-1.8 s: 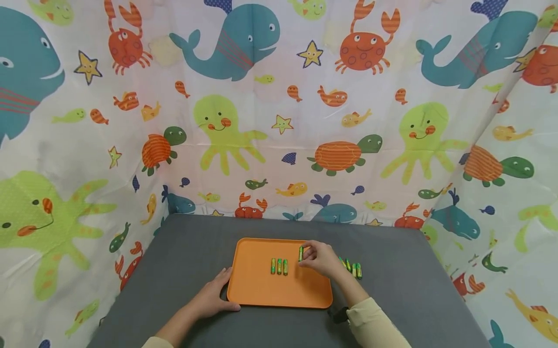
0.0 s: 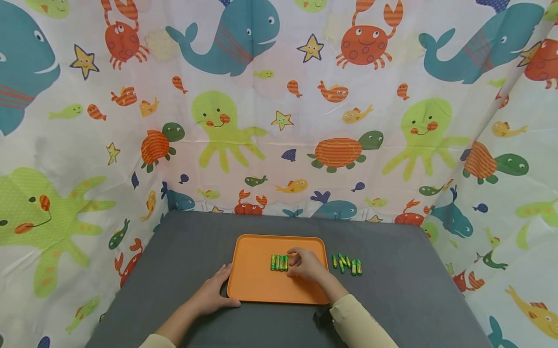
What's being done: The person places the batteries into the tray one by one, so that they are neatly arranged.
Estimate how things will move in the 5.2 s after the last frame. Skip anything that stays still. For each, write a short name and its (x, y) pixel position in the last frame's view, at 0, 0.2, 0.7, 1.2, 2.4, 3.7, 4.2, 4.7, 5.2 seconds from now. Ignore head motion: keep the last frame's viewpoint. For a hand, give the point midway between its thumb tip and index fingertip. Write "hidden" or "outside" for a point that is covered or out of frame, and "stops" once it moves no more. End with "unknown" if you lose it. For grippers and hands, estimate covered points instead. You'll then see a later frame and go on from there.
green and yellow battery: (359, 267) (359, 267) (359, 267) (359, 267) (359, 267) (360, 267) (362, 265) (359, 258) (353, 250)
right hand: (289, 261) (290, 261) (299, 255) (311, 247) (353, 257) (360, 267) (362, 264) (359, 256) (352, 249)

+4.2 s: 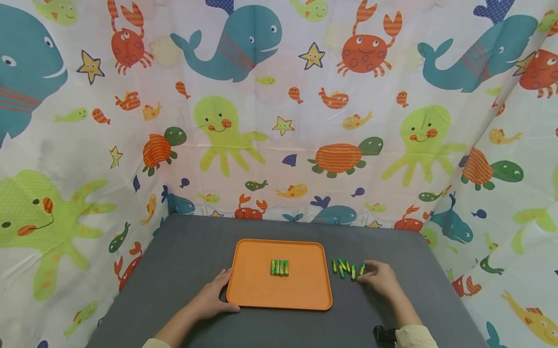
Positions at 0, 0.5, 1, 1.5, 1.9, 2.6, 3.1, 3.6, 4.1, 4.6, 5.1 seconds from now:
green and yellow battery: (362, 270) (359, 263) (352, 254) (334, 251) (316, 255) (299, 261) (291, 267) stops
right hand: (362, 269) (359, 261) (352, 253) (334, 250) (317, 255) (299, 260) (292, 265) (291, 267) (293, 264) (300, 255) (315, 250)

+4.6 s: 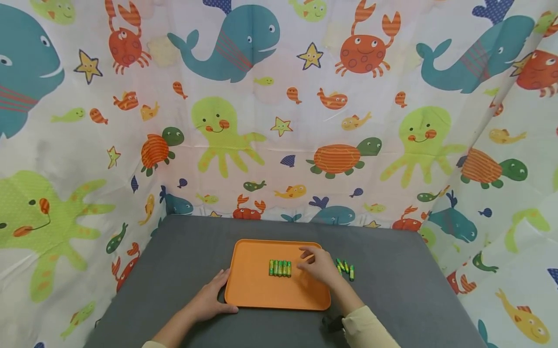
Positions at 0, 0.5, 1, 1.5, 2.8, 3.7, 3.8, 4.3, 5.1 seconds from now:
green and yellow battery: (352, 273) (352, 273) (352, 273) (352, 273) (354, 271) (340, 259) (338, 258) (326, 255) (302, 260)
right hand: (299, 255) (314, 250) (327, 250) (347, 262) (354, 270) (341, 258) (339, 257) (327, 254) (302, 260)

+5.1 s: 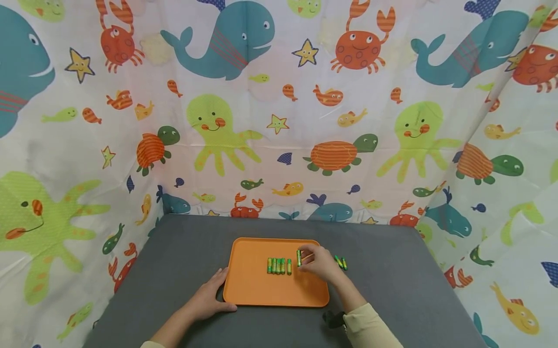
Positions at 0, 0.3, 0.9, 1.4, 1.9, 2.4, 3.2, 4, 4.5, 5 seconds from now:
green and yellow battery: (299, 258) (295, 262) (291, 266) stops
right hand: (300, 258) (296, 262) (293, 265) (294, 263) (306, 252) (326, 250) (347, 263) (345, 264) (351, 264) (347, 259)

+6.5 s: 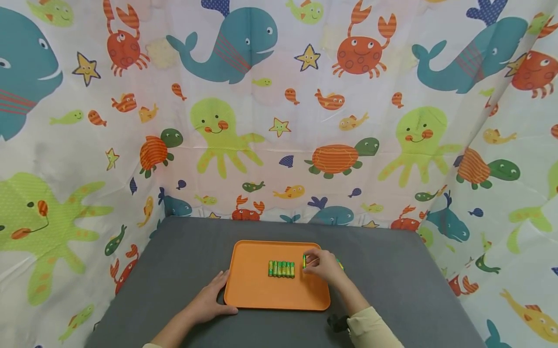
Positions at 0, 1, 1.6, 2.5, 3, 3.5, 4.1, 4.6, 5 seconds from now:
green and yellow battery: (304, 261) (296, 270) stops
green and yellow battery: (340, 265) (340, 265) (340, 265) (340, 265) (340, 263) (343, 262) (340, 257) (326, 256) (314, 257)
right hand: (306, 261) (297, 269) (304, 263) (342, 261) (339, 264) (343, 262) (341, 257) (327, 256) (315, 256)

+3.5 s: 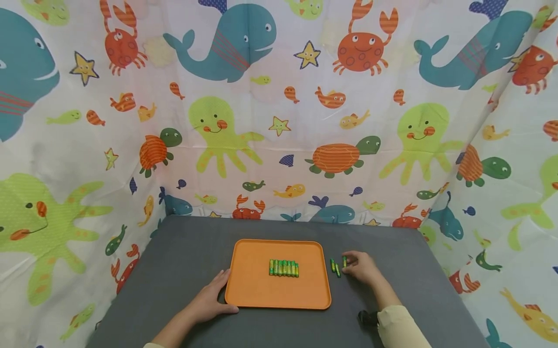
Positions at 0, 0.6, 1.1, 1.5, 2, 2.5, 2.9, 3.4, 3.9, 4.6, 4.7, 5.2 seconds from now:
green and yellow battery: (344, 262) (341, 256) (326, 256) (314, 257) (303, 263) (299, 271) stops
right hand: (344, 261) (342, 256) (328, 256) (315, 256) (304, 263) (299, 269) (300, 269) (304, 263) (324, 253) (341, 268) stops

